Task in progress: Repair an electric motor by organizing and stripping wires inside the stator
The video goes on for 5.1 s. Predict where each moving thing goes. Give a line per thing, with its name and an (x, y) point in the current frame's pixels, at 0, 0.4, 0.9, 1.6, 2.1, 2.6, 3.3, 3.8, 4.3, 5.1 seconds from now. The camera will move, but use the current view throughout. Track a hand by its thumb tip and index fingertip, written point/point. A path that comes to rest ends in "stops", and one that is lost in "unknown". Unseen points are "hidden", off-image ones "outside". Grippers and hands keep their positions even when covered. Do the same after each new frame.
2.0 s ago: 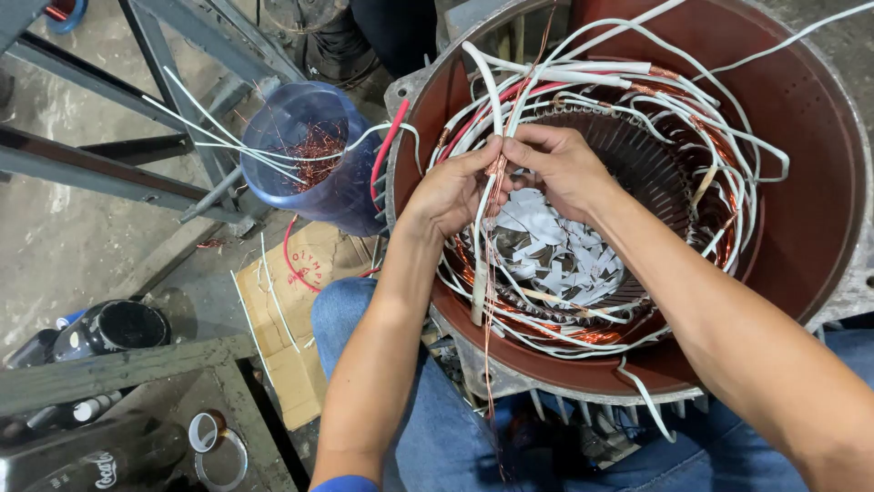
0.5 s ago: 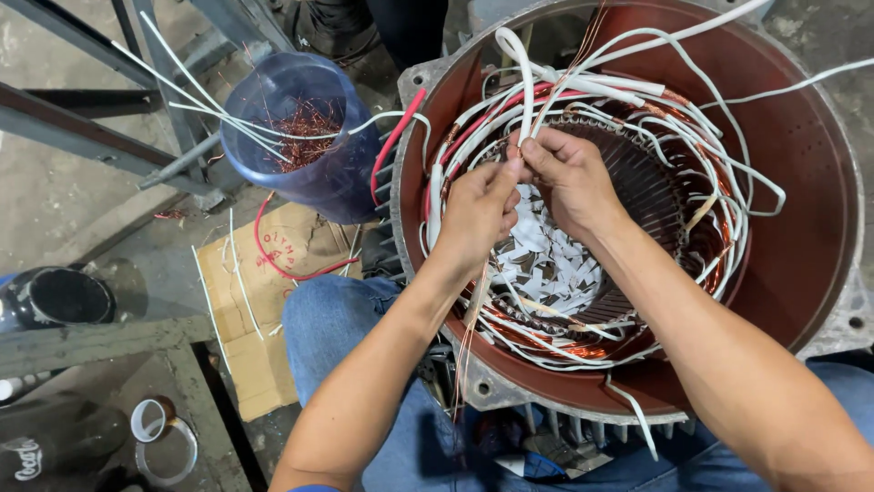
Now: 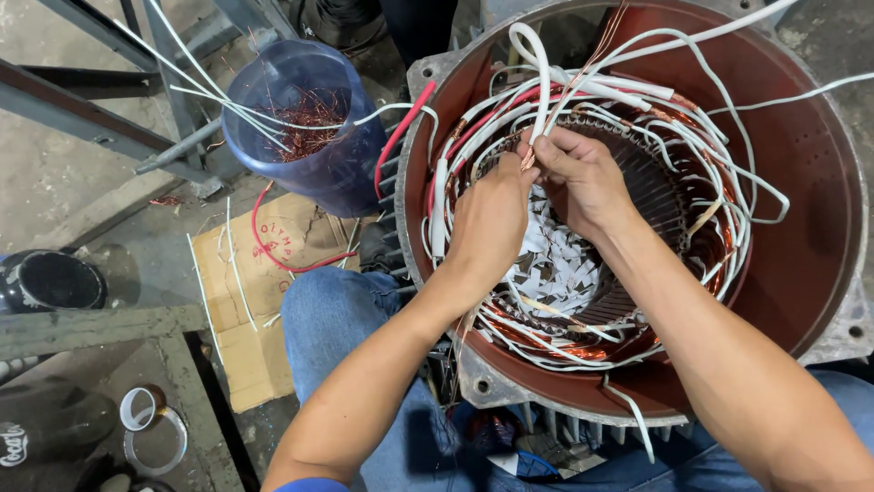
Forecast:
left hand: (534, 172)/(526, 180) (531, 172)/(520, 178) (542, 180)/(534, 175) (509, 180)/(526, 176) (518, 181)/(536, 180) (506, 183)/(521, 180) (515, 187)/(529, 187) (518, 177)/(533, 174) (524, 143)/(546, 174) (516, 146)/(533, 182)
right hand: (534, 133)/(521, 130) (551, 129)/(525, 130) (527, 125)/(516, 133) (533, 124)/(522, 131) (543, 120)/(531, 125) (553, 117)/(538, 121) (550, 113)/(536, 116) (539, 121)/(526, 124) (539, 123)/(527, 127) (538, 125)/(526, 135)

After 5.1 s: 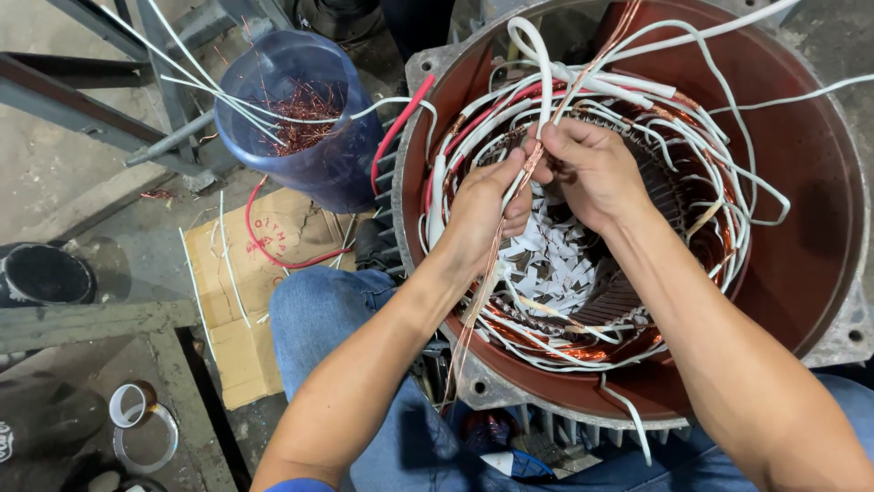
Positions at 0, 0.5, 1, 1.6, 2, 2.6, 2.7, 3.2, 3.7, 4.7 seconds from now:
white-sleeved lead wire bundle with bare copper strands: (534, 156) (530, 155) (536, 145) (525, 143) (519, 141) (514, 142) (517, 143) (515, 148) stops
left hand: (520, 145)/(537, 182) (521, 124)/(542, 174) (533, 147)/(553, 168) (523, 152)/(532, 176) (518, 150)/(527, 172) (513, 149)/(521, 172) (517, 150)/(525, 171) (513, 154)/(511, 177) (511, 152)/(518, 174) (507, 153)/(521, 173)
right hand: (542, 123)/(529, 133) (539, 122)/(532, 128) (539, 120)/(527, 125) (574, 60)/(576, 81) (568, 108)/(576, 94) (556, 52)/(571, 70) (623, 80)/(583, 97) (564, 72)/(542, 50) (534, 84)/(524, 80) (591, 107)/(565, 120)

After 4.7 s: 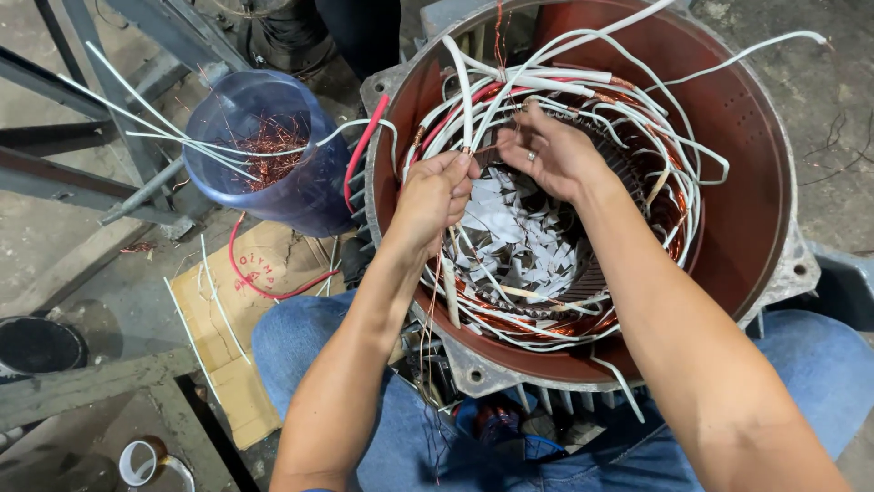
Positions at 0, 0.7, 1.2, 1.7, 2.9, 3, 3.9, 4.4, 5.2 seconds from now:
white-sleeved lead wire bundle with bare copper strands: (467, 150) (469, 154) (489, 152) (480, 150) (485, 148) (480, 145) (475, 147) stops
left hand: (464, 156)/(480, 173) (464, 159)/(480, 178) (487, 157)/(497, 186) (474, 156)/(492, 177) (481, 155)/(498, 179) (475, 155)/(491, 175) (469, 154)/(485, 172) stops
right hand: (535, 102)/(515, 117) (580, 230)/(576, 229) (575, 241)/(559, 208) (540, 199)/(534, 199) (490, 138)/(476, 148) (475, 142)/(479, 157) (469, 141)/(477, 156) (537, 122)/(502, 128) (504, 119)/(494, 125)

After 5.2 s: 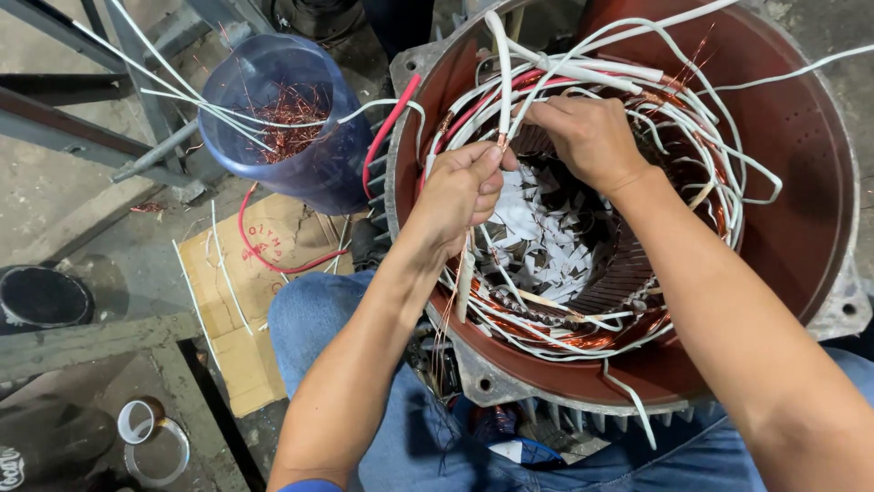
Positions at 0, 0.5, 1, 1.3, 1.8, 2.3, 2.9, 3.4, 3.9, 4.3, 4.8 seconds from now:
white-sleeved lead wire bundle with bare copper strands: (503, 142) (504, 142) (509, 141) (505, 142) (475, 138) (470, 148) (469, 151) (474, 137) stops
left hand: (500, 149)/(511, 168) (501, 149)/(525, 155) (505, 146)/(518, 166) (503, 149)/(515, 167) (475, 142)/(483, 159) (457, 158)/(478, 153) (477, 150)/(470, 176) (471, 148)/(471, 157) stops
right hand: (540, 113)/(529, 118) (551, 109)/(579, 116) (619, 172)/(632, 182) (534, 171)/(517, 128) (483, 115)/(477, 120) (484, 124)/(471, 127) (478, 123)/(472, 127) (512, 120)/(513, 88) (552, 125)/(546, 121) (635, 92)/(591, 129) (562, 148)/(542, 125)

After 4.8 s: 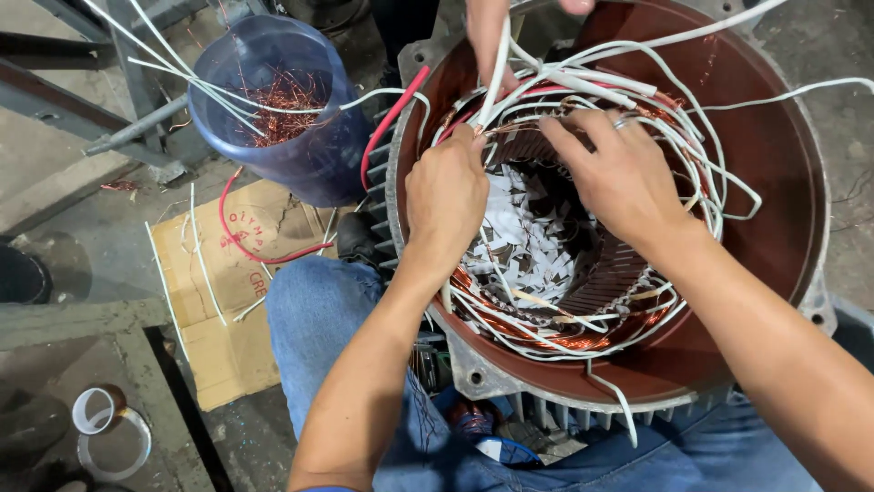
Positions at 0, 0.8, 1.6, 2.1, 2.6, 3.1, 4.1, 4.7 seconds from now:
white-sleeved lead wire bundle with bare copper strands: (478, 130) (485, 135) (494, 135) (495, 138) (495, 136) (496, 136) (505, 135) (493, 134)
left hand: (479, 139)/(477, 151) (481, 145)/(472, 159) (486, 148)/(484, 159) (491, 148)/(483, 159) (492, 148)/(484, 162) (492, 146)/(486, 157) (486, 162)/(496, 148) (477, 172)/(499, 148)
right hand: (565, 145)/(547, 121) (567, 133)/(571, 153) (532, 142)/(525, 143) (568, 159)/(560, 147) (571, 187)/(587, 179) (550, 152)/(556, 143) (614, 384)/(579, 367) (494, 125)/(517, 137)

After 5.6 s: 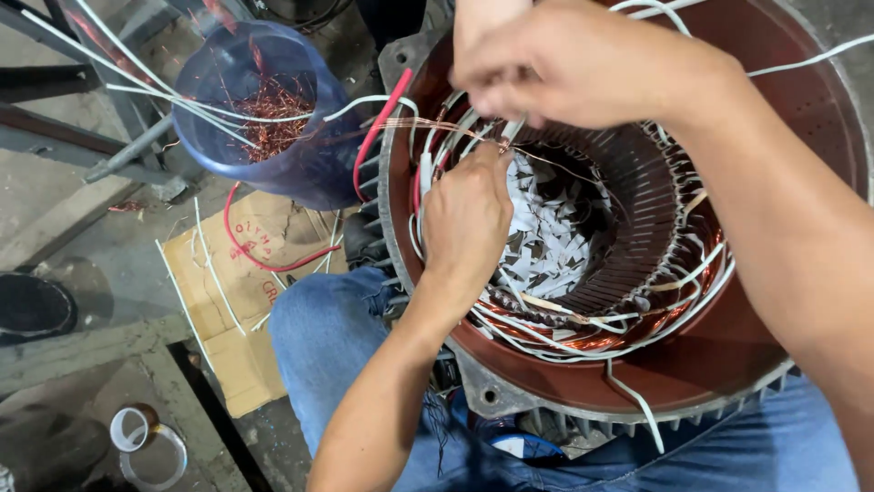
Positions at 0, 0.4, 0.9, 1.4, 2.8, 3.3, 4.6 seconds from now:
white-sleeved lead wire bundle with bare copper strands: (503, 144) (502, 146) (509, 140) (507, 134) (508, 131) (497, 135) (479, 146)
left hand: (508, 157)/(496, 172) (507, 158)/(489, 163) (506, 153)/(499, 167) (526, 143)/(506, 155) (510, 139)/(518, 158) (500, 142)/(508, 164) (492, 165)/(489, 169)
right hand: (493, 98)/(464, 95) (443, 153)/(440, 150) (498, 80)/(487, 72) (473, 155)/(457, 135) (653, 293)/(618, 286) (654, 195)/(628, 161) (442, 144)/(448, 143)

